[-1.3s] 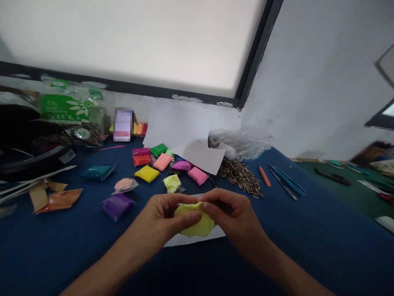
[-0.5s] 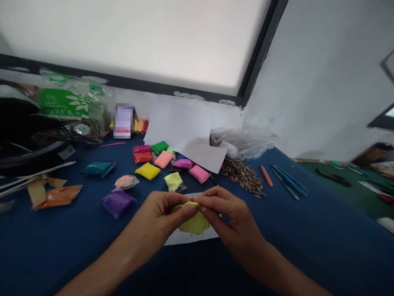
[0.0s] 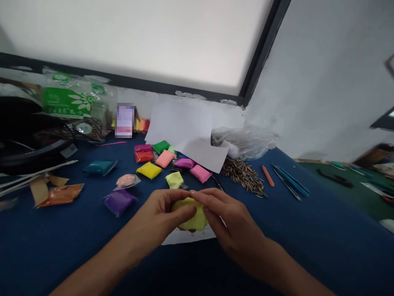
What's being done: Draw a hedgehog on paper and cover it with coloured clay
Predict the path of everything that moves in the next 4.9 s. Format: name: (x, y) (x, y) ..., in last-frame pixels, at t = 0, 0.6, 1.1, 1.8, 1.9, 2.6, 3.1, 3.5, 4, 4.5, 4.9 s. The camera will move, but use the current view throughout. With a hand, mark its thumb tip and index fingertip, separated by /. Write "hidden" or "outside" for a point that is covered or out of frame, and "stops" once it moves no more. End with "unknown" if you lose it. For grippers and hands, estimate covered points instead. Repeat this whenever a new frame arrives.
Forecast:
flattened pale yellow clay piece: (190, 214) (187, 215) (189, 215) (188, 216) (188, 217) (184, 208) (186, 212) (188, 216) (188, 222) (192, 222) (195, 222)
left hand: (208, 204)/(207, 203) (206, 198)/(198, 210) (205, 197)/(196, 207) (203, 214)/(197, 205) (203, 216)/(197, 207) (198, 220)/(195, 196) (199, 224)/(198, 208) (198, 225)/(194, 216) (203, 214)/(197, 219) (201, 222)/(197, 206) (206, 219)/(203, 225)
right hand: (203, 209)/(186, 195) (196, 214)/(195, 216) (196, 214)/(195, 218) (190, 236)/(188, 206) (188, 236)/(188, 211) (195, 222)/(201, 227) (194, 219)/(196, 214) (199, 210)/(196, 204) (199, 213)/(194, 218) (197, 211)/(195, 218) (199, 211)/(191, 213)

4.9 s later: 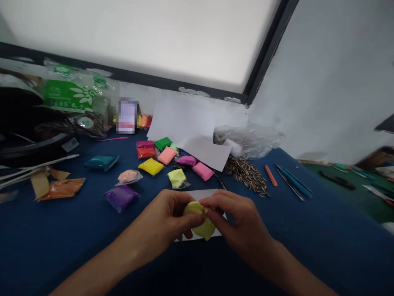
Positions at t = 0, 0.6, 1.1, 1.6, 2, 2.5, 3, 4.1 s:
flattened pale yellow clay piece: (199, 220) (204, 223) (205, 223) (204, 218) (204, 217) (206, 216) (209, 215) (207, 218)
left hand: (210, 217)/(207, 223) (211, 223)/(205, 222) (213, 212)/(209, 221) (212, 210)/(208, 216) (211, 207)/(208, 212) (214, 207)/(211, 196) (214, 207)/(209, 196) (213, 203)/(210, 210)
right hand: (203, 208)/(195, 211) (202, 207)/(198, 212) (206, 204)/(194, 206) (206, 205)/(197, 198) (207, 203)/(201, 198) (205, 203)/(200, 204) (209, 200)/(205, 203) (208, 202)/(205, 200)

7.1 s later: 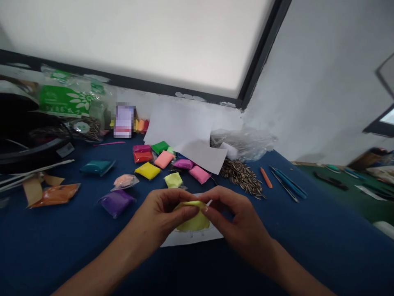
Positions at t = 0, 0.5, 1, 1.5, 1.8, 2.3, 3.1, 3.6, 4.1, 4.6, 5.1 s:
flattened pale yellow clay piece: (192, 216) (193, 216) (190, 216) (195, 211) (196, 212) (197, 211) (195, 213) (194, 208) (188, 211) (186, 206) (188, 212)
left hand: (206, 207)/(203, 205) (207, 204)/(202, 199) (203, 221)/(198, 212) (204, 217)/(199, 198) (205, 212)/(198, 211) (200, 226)/(196, 208) (204, 215)/(197, 213) (204, 207)/(198, 208) (203, 204)/(196, 203) (201, 194)/(196, 197) (207, 200)/(200, 207)
right hand: (202, 206)/(196, 201) (199, 205)/(200, 214) (201, 208)/(186, 199) (204, 203)/(194, 200) (197, 208)/(198, 207) (197, 207)/(201, 213) (188, 227)/(198, 209) (197, 205)/(200, 198) (206, 198)/(195, 193) (203, 206)/(190, 188) (198, 212)/(186, 190)

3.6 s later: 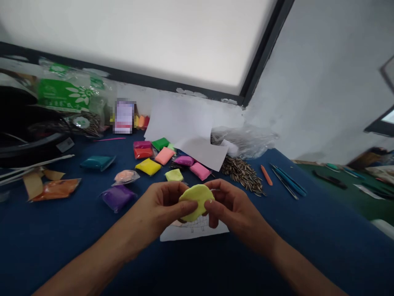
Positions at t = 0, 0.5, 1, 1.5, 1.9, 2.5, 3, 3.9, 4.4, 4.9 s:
flattened pale yellow clay piece: (196, 203) (190, 207) (188, 202) (191, 207) (193, 211) (198, 219) (199, 221) (191, 213) (191, 205) (186, 206)
left hand: (206, 203)/(200, 203) (205, 199)/(198, 199) (203, 189)/(198, 193) (209, 195)/(202, 203) (215, 201)/(206, 208) (217, 215)/(208, 223) (213, 206)/(205, 218) (206, 194)/(200, 194) (205, 194)/(197, 192) (202, 191)/(194, 189)
right hand: (200, 201)/(202, 194) (208, 193)/(197, 189) (205, 201)/(192, 184) (201, 207)/(189, 185) (201, 204)/(187, 187) (202, 201)/(202, 208) (204, 196)/(200, 206) (201, 205)/(197, 206) (205, 202)/(192, 187) (198, 204)/(190, 205)

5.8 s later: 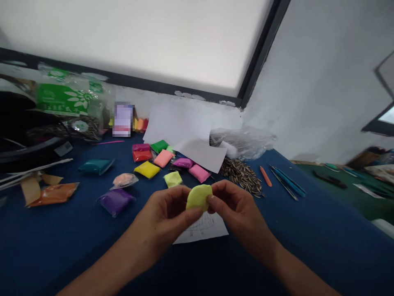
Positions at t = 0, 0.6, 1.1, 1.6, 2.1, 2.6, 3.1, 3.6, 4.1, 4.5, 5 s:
flattened pale yellow clay piece: (199, 200) (194, 209) (193, 211) (200, 219) (204, 222) (200, 203) (200, 207) (199, 210) (196, 203) (198, 203) (202, 213)
left hand: (209, 206)/(203, 201) (203, 212)/(197, 205) (203, 210)/(200, 208) (204, 217)/(199, 205) (206, 214)/(201, 213) (200, 190)/(194, 202) (203, 193)/(199, 207) (205, 203)/(200, 211) (202, 201)/(196, 203) (201, 198)/(195, 203) (189, 194)/(189, 197)
right hand: (206, 197)/(206, 198) (200, 203)/(200, 201) (206, 204)/(190, 196) (201, 206)/(191, 205) (208, 206)/(188, 207) (201, 201)/(205, 205) (200, 203)/(204, 208) (200, 201)/(200, 207) (203, 196)/(201, 203) (203, 195)/(205, 201) (199, 203)/(203, 210)

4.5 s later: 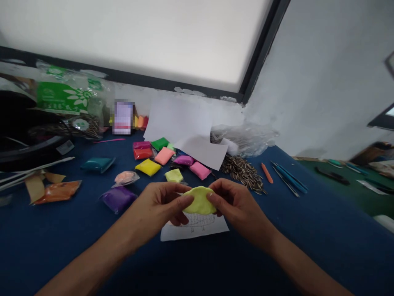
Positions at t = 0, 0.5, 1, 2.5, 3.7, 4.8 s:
flattened pale yellow clay piece: (199, 201) (204, 210) (203, 213) (211, 212) (211, 214) (215, 217)
left hand: (203, 196)/(197, 201) (191, 192)/(190, 195) (180, 200)/(185, 200) (207, 205)/(211, 211) (214, 213)/(208, 217) (217, 220)/(210, 225)
right hand: (204, 193)/(206, 199) (200, 201)/(205, 207) (200, 203)/(200, 210) (201, 200)/(203, 208) (200, 201)/(204, 212) (200, 204)/(205, 215)

